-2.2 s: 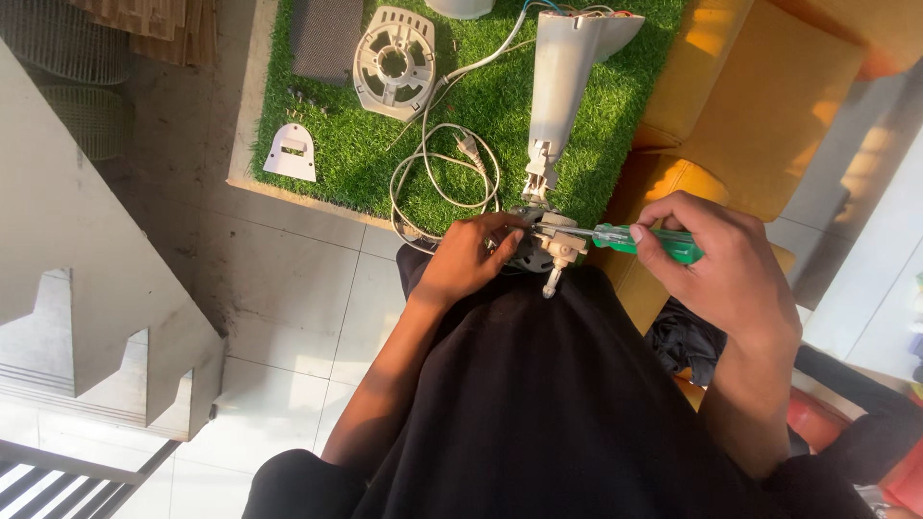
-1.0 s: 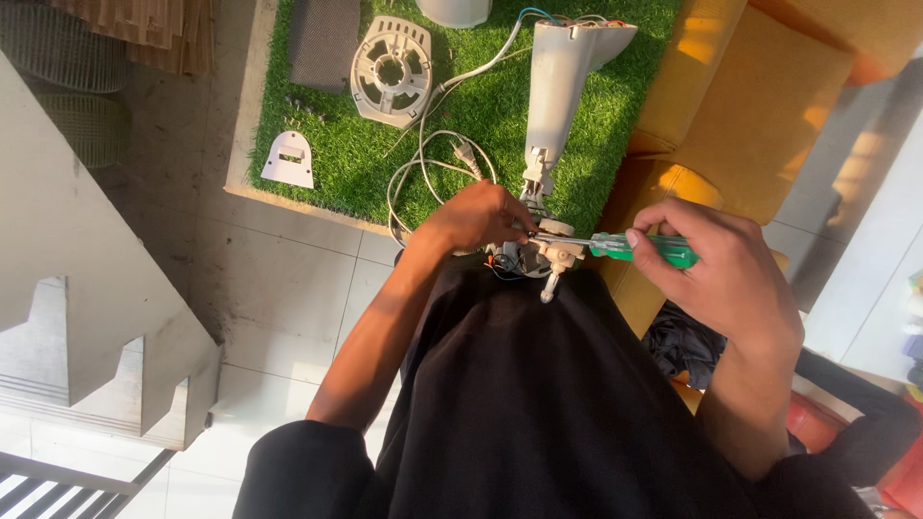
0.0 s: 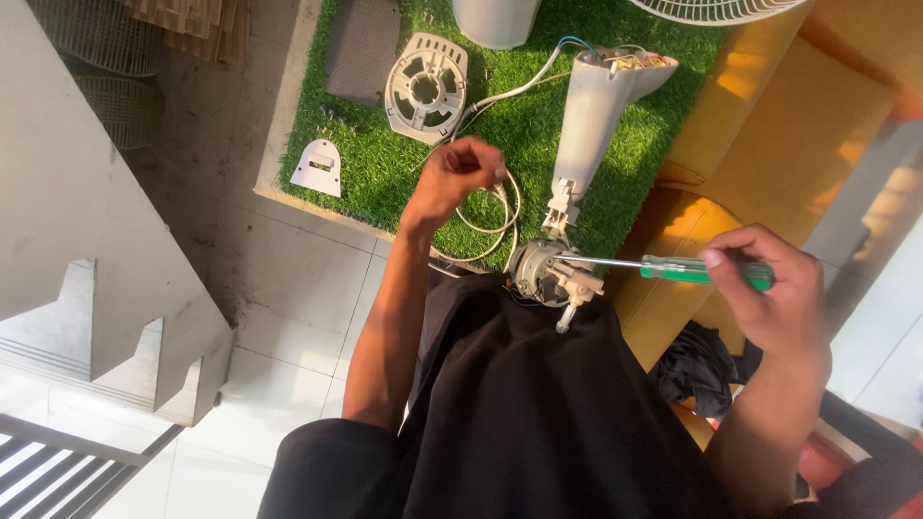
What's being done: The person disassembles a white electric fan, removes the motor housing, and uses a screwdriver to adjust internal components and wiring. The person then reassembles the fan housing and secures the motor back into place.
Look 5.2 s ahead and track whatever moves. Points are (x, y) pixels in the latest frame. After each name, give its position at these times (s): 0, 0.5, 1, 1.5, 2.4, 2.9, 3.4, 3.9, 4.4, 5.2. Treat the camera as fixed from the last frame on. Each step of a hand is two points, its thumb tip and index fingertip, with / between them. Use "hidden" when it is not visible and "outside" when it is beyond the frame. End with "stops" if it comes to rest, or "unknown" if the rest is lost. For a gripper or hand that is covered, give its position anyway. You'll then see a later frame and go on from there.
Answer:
green-handled screwdriver: (666, 268) (684, 244) (670, 231) (664, 224) (657, 221) (657, 222) (656, 222) (661, 221) (675, 235) (692, 304)
fan motor with white stand: (565, 199) (565, 199) (565, 199) (565, 199) (565, 199) (565, 199) (565, 199) (565, 199) (565, 199) (542, 189)
left hand: (492, 172)/(495, 163) (457, 114)/(456, 93) (488, 110)/(487, 99) (487, 98)/(483, 93) (484, 70)/(495, 56) (479, 68)/(489, 52) (472, 71)/(487, 54) (477, 68)/(486, 58) (495, 110)/(491, 82) (573, 278)/(576, 263)
right hand: (710, 253)/(713, 251) (724, 231)/(724, 232) (705, 219)/(706, 220) (697, 211)/(698, 213) (691, 209)/(692, 210) (688, 209)/(691, 212) (689, 209)/(690, 211) (693, 208)/(696, 211) (711, 220)/(701, 226) (737, 301)/(736, 298)

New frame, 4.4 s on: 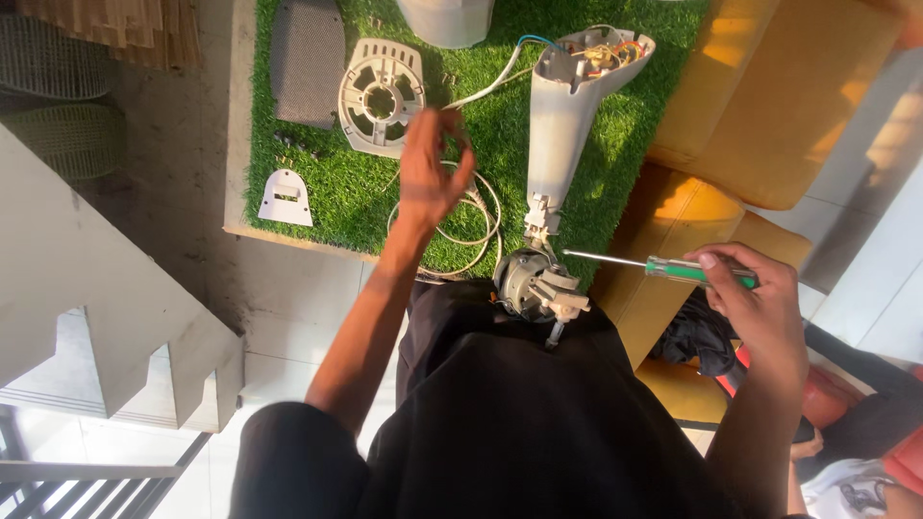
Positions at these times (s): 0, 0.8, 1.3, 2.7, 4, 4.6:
green-handled screwdriver: (666, 268) (682, 355) (652, 378) (641, 395) (610, 393) (603, 381)
left hand: (463, 148)/(455, 120) (558, 335)/(560, 316) (546, 323)/(551, 313) (557, 331)/(561, 317) (536, 309)/(548, 306) (535, 304)/(545, 301)
right hand: (704, 255)/(694, 257) (728, 356)/(728, 348) (673, 378)/(684, 373) (648, 395)/(670, 387) (602, 402)/(604, 376) (582, 379)/(614, 376)

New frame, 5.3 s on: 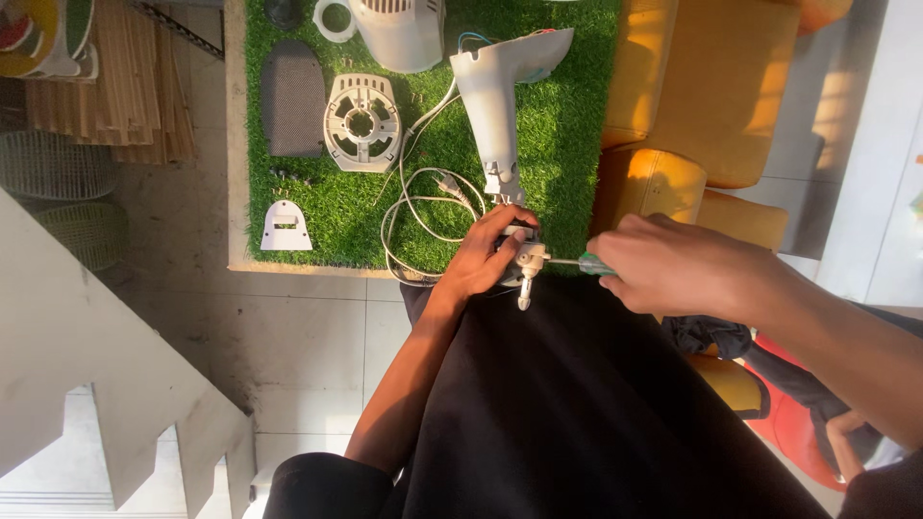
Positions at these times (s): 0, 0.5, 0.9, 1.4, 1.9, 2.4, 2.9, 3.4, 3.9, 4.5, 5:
green-handled screwdriver: (593, 264) (584, 263) (576, 264) (572, 267) (560, 272) (566, 279) (565, 272) (579, 293) (595, 287) (582, 288) (586, 275)
left hand: (520, 231)/(531, 225) (504, 212)/(526, 225) (509, 220)/(520, 230) (511, 223)/(520, 232) (512, 223)/(529, 234) (510, 218)/(532, 230) (502, 213)/(527, 224) (537, 273)/(542, 246) (552, 276)/(551, 254) stops
right hand: (614, 277)/(615, 271) (596, 282)/(597, 269) (627, 289)/(583, 249) (636, 275)/(573, 253) (556, 286)/(558, 261) (584, 296)/(605, 290) (565, 284)/(564, 257) (570, 300)/(555, 271) (586, 294)/(599, 255) (588, 301)/(584, 265) (588, 291)/(593, 252)

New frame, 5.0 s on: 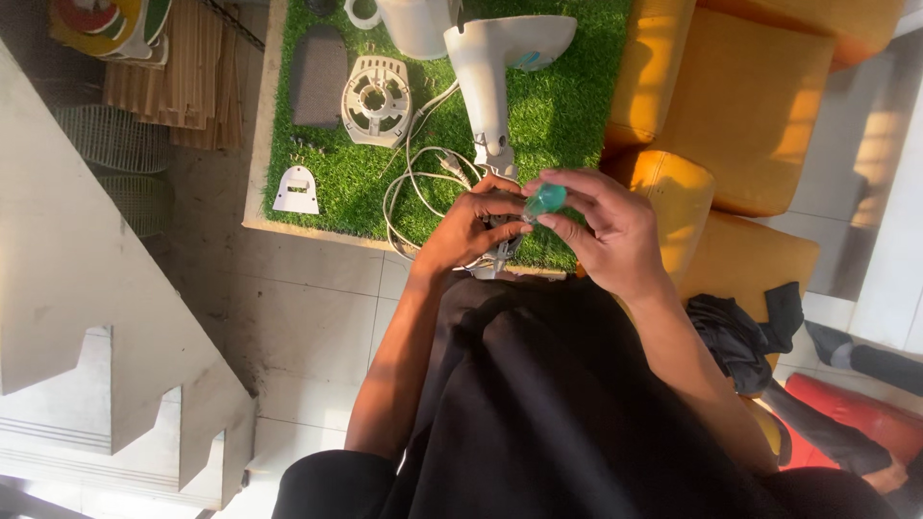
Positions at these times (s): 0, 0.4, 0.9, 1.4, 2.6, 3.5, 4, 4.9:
green-handled screwdriver: (541, 203) (527, 212) (517, 222) (520, 222) stops
right hand: (545, 223)/(546, 177) (521, 226)/(524, 188) (513, 237)/(529, 191) (509, 238)/(522, 193) (517, 231)/(528, 190) (517, 229)/(525, 188) (517, 233)/(524, 190) (520, 232)/(530, 197)

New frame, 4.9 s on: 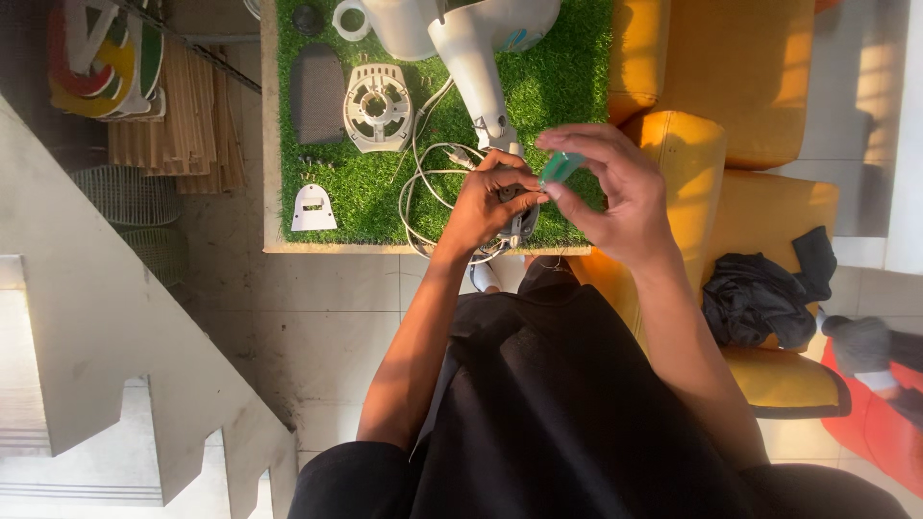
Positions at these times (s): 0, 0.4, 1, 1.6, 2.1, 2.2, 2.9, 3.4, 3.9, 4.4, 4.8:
right hand: (550, 187)/(557, 146) (553, 189)/(553, 151) (552, 177)/(558, 145) (557, 179)/(559, 144) (550, 185)/(558, 146) (551, 178)/(559, 142) (547, 179)/(556, 141) (553, 176)/(554, 140) (555, 178)/(558, 143) (551, 177)/(562, 127) (555, 181)/(569, 117)

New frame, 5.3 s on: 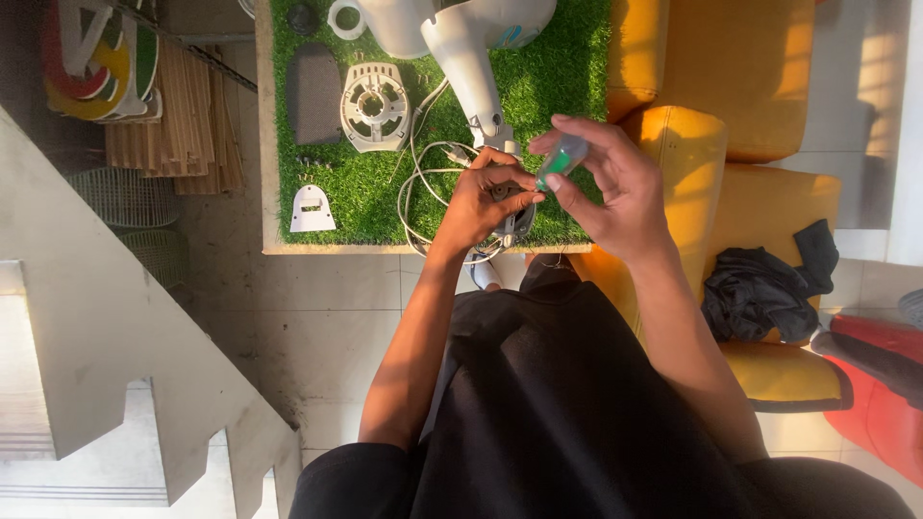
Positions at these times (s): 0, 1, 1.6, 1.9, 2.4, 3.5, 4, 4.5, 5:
green-handled screwdriver: (557, 163) (594, 152) (564, 209) (553, 214) (560, 214) (461, 57) (441, 92) (467, 84) (444, 67)
fan motor with white stand: (487, 125) (490, 124) (490, 125) (490, 123) (488, 124) (495, 130) (513, 146) (558, 161) (565, 162)
left hand: (540, 196)/(536, 184) (507, 213)/(543, 164) (506, 209)/(537, 158) (508, 207)/(539, 156) (504, 201)/(533, 158) (557, 194)/(563, 175) (577, 202)/(579, 191) (634, 215)/(639, 188) (637, 216)/(637, 206)
right hand: (547, 182)/(559, 121) (589, 153)/(600, 106) (535, 212)/(546, 198) (534, 207)/(545, 200) (535, 208)/(544, 201) (410, 41)/(414, 43) (409, 81)/(411, 79) (440, 83)/(441, 83) (434, 83)/(438, 84)

